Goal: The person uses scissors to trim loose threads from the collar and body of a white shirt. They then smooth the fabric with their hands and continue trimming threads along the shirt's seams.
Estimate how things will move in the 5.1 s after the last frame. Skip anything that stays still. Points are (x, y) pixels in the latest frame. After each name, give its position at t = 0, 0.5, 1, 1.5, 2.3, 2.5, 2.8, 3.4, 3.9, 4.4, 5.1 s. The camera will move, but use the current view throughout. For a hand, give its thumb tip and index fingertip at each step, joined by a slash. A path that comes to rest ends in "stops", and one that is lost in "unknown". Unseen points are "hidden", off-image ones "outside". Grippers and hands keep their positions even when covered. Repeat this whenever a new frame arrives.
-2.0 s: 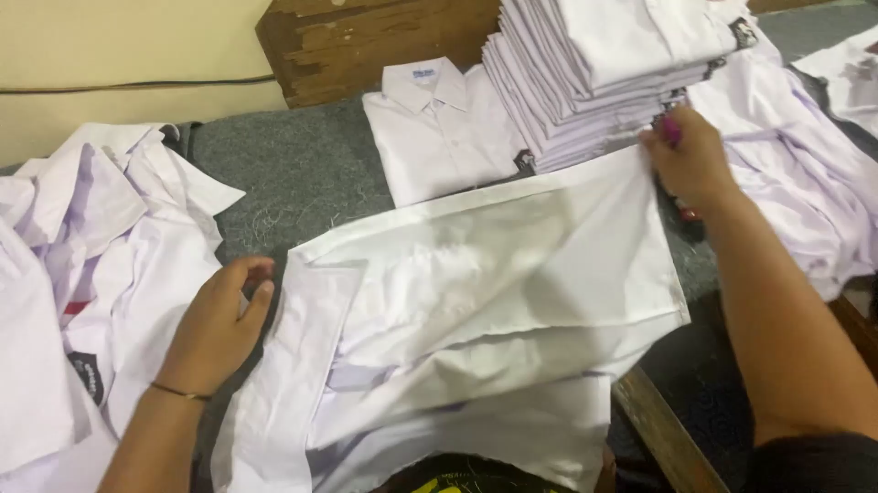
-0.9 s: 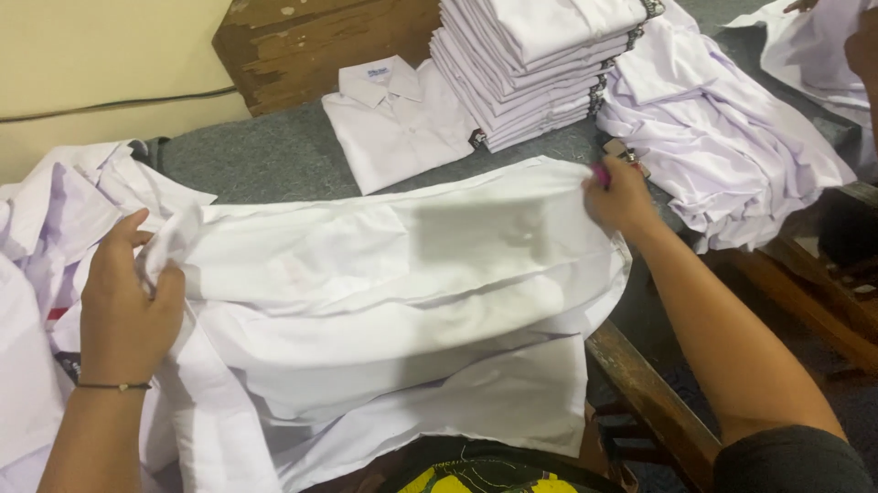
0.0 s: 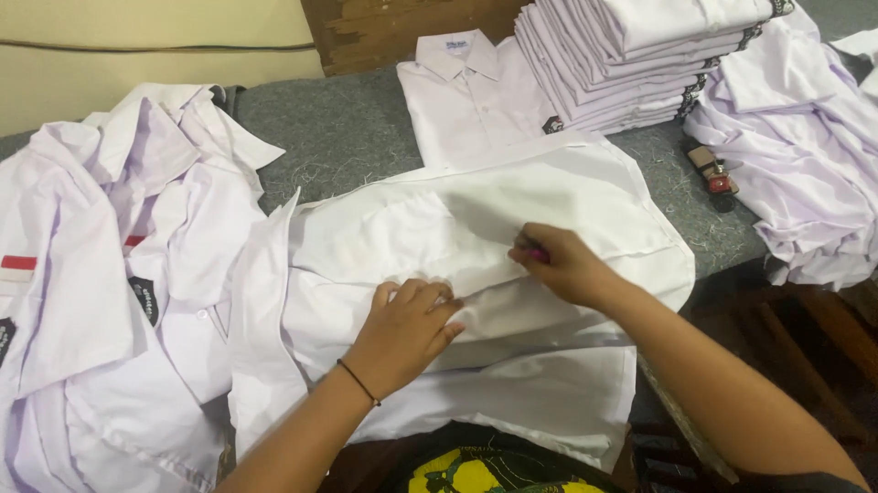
pink and black thread scissors: (534, 252) (521, 271) (529, 267) (558, 257) (492, 284) (493, 287) (529, 244) (515, 252) (511, 256) (496, 280) (488, 286)
left hand: (462, 326)/(459, 307) (464, 305)/(448, 318) (466, 308)/(459, 302) (463, 307)/(464, 283) (458, 308)/(441, 252) (459, 310)/(438, 250) (460, 312)/(445, 261) (468, 297)/(465, 292) (452, 276)/(450, 282) stops
right hand: (524, 258)/(526, 255) (502, 280)/(502, 271) (505, 273)/(509, 273) (508, 266)/(549, 268) (474, 290)/(470, 270) (483, 289)/(488, 285) (484, 269)/(522, 263) (495, 274)/(517, 273) (499, 271)/(513, 275) (482, 296)/(480, 280) (474, 294)/(471, 281)

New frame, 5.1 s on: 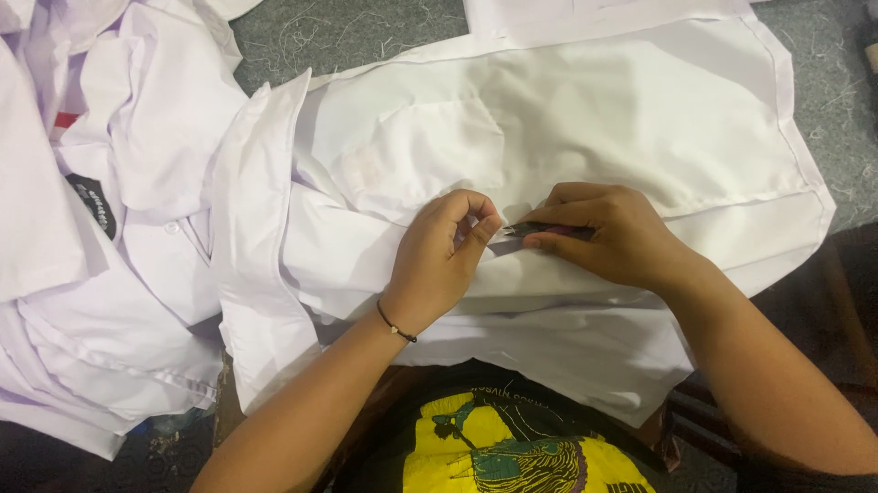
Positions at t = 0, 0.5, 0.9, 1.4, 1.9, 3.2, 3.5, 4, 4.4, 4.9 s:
pink and black thread scissors: (546, 230) (548, 230) (571, 204) (571, 204) (569, 205) (576, 201) (580, 196) (578, 192) (580, 188) (584, 167)
left hand: (499, 212)/(494, 221) (499, 211)/(494, 220) (512, 281)/(505, 292) (479, 262)/(487, 233) (484, 250)/(485, 243) (505, 293)/(488, 282) (471, 185)/(476, 159) (497, 130)/(501, 124) (501, 109)/(491, 116) (500, 121)/(493, 123)
right hand: (526, 240)/(523, 219) (525, 237)/(523, 220) (550, 207)/(539, 200) (548, 208)/(538, 201) (546, 210)/(539, 201) (553, 210)/(538, 197) (560, 204)/(545, 191) (569, 200)/(553, 188) (569, 199)/(553, 188) (562, 175)/(575, 149)

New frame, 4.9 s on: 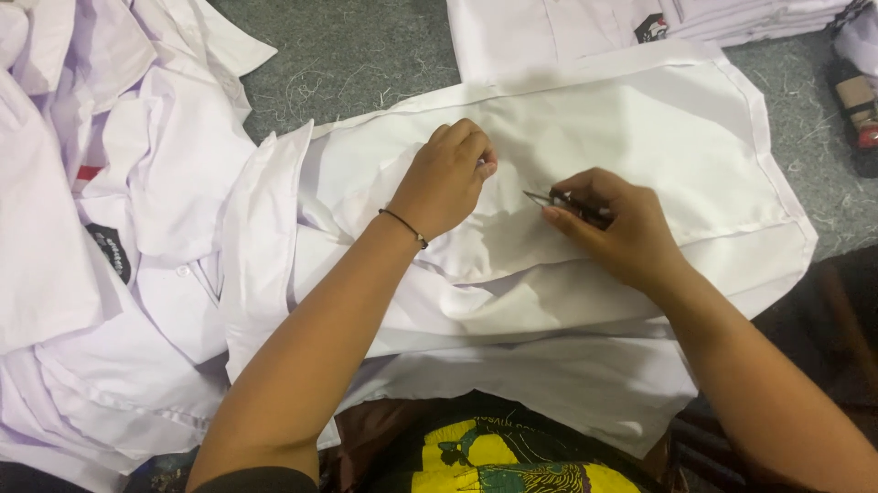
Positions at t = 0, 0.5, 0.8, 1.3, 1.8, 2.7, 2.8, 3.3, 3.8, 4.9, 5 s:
white collared shirt: (503, 242) (503, 236) (500, 233) (500, 233) (500, 235) (499, 241) (499, 241) (500, 251) (464, 276) (485, 347) (488, 322)
pink and black thread scissors: (569, 207) (529, 177) (527, 177) (527, 180) (528, 182) (607, 142) (607, 146) (587, 159) (594, 167) (601, 183) (602, 181)
left hand: (490, 164)/(484, 166) (488, 149)/(481, 155) (476, 142)/(480, 145) (472, 143)/(481, 140) (473, 150)/(482, 142) (576, 351)/(617, 312) (565, 339)/(594, 300) (363, 231)/(317, 176) (279, 333)/(277, 268) (255, 336)/(237, 296) (243, 289)/(201, 242)
right hand: (549, 215)/(560, 190) (524, 179)/(531, 169) (519, 177)/(528, 171) (521, 176)/(527, 175) (519, 176)/(526, 175) (620, 117)/(591, 130) (620, 119)/(591, 128) (594, 139)/(570, 144) (577, 173)/(578, 162) (583, 190)/(590, 189) (585, 193)/(592, 192)

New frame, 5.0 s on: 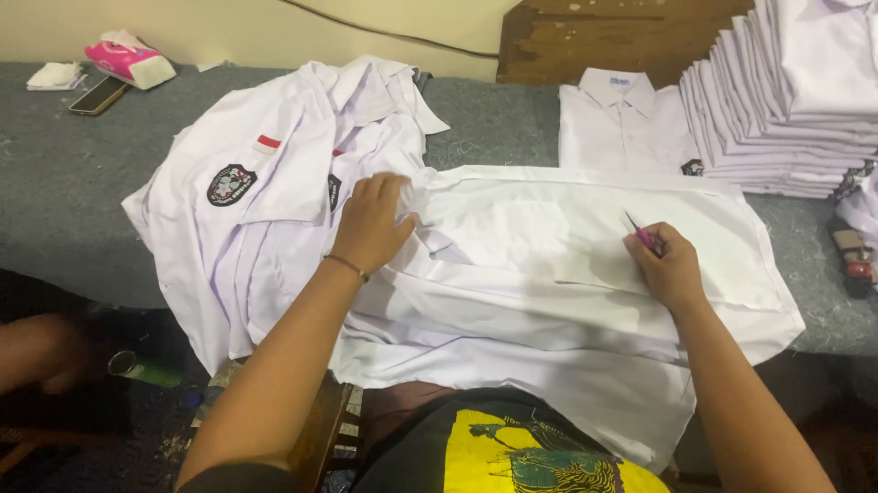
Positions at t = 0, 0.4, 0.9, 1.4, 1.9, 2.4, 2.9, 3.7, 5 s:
white collared shirt: (551, 285) (560, 267) (566, 205) (602, 193) (594, 170) (584, 167) (577, 153) stops
pink and black thread scissors: (645, 237) (646, 238) (641, 208) (594, 121) (567, 128) (566, 146) (582, 140) (587, 143) (594, 144)
left hand: (413, 219)/(406, 185) (413, 211)/(381, 150) (463, 153)/(425, 158) (548, 113)/(541, 121) (544, 124)/(536, 127) (537, 144)/(533, 149) (539, 134)/(534, 140) (537, 137)/(535, 143) (536, 135)/(527, 142)
right hand: (632, 242)/(637, 245) (634, 242)/(639, 238) (621, 213)/(631, 218) (573, 123)/(573, 113) (549, 134)/(549, 133) (553, 151)/(551, 156) (562, 143)/(564, 152) (567, 140)/(566, 148) (571, 143)/(569, 148)

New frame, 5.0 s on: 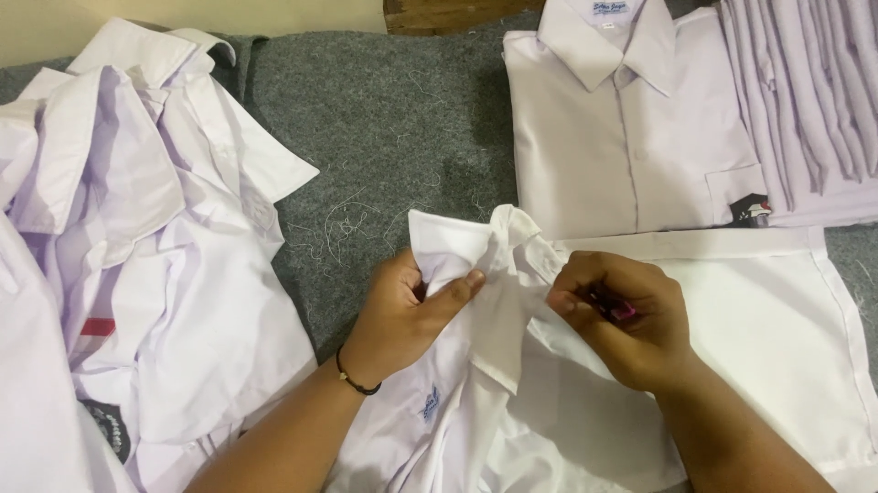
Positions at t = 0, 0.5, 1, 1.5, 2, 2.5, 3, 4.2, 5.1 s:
white collared shirt: (590, 373) (594, 381) (589, 391) (590, 375) (587, 374) (583, 375) (589, 387) (589, 404) (587, 400)
pink and black thread scissors: (610, 305) (575, 315) (582, 282) (574, 306) (559, 297) (625, 260) (653, 221) (606, 292) (545, 291)
left hand: (482, 276)/(465, 292) (525, 319)/(533, 282) (497, 295)/(503, 297) (504, 294)/(507, 300) (505, 296)/(510, 308) (470, 273)/(472, 270) (454, 250)/(440, 207) (512, 318)/(523, 299) (491, 285)/(479, 291)
right hand: (559, 294)/(556, 306) (532, 307)/(542, 319) (594, 313)/(552, 285) (562, 324)/(577, 284) (559, 310)/(565, 282) (602, 260)/(612, 239) (613, 223)/(609, 231) (540, 321)/(584, 308) (538, 304)/(542, 276)

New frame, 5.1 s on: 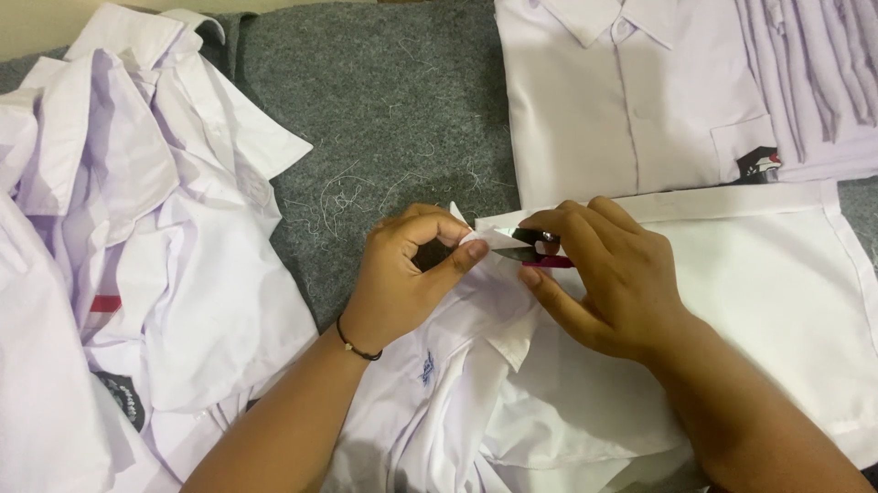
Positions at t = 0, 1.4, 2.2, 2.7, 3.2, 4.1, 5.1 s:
white collared shirt: (576, 353) (564, 355) (566, 354) (562, 354) (580, 363) (633, 415) (593, 423)
pink and black thread scissors: (535, 248) (512, 255) (518, 252) (561, 216) (583, 201) (630, 180) (637, 170)
left hand: (481, 246)/(471, 253) (492, 269)/(480, 266) (489, 263)/(481, 264) (482, 256)/(497, 225) (449, 222)/(459, 203) (420, 239)/(421, 196) (349, 365)/(289, 267)
right hand: (527, 261)/(532, 233) (505, 264)/(500, 239) (508, 258)/(507, 244) (554, 222)/(544, 208) (551, 223)/(554, 208) (580, 204)/(594, 185) (585, 193)/(605, 175)

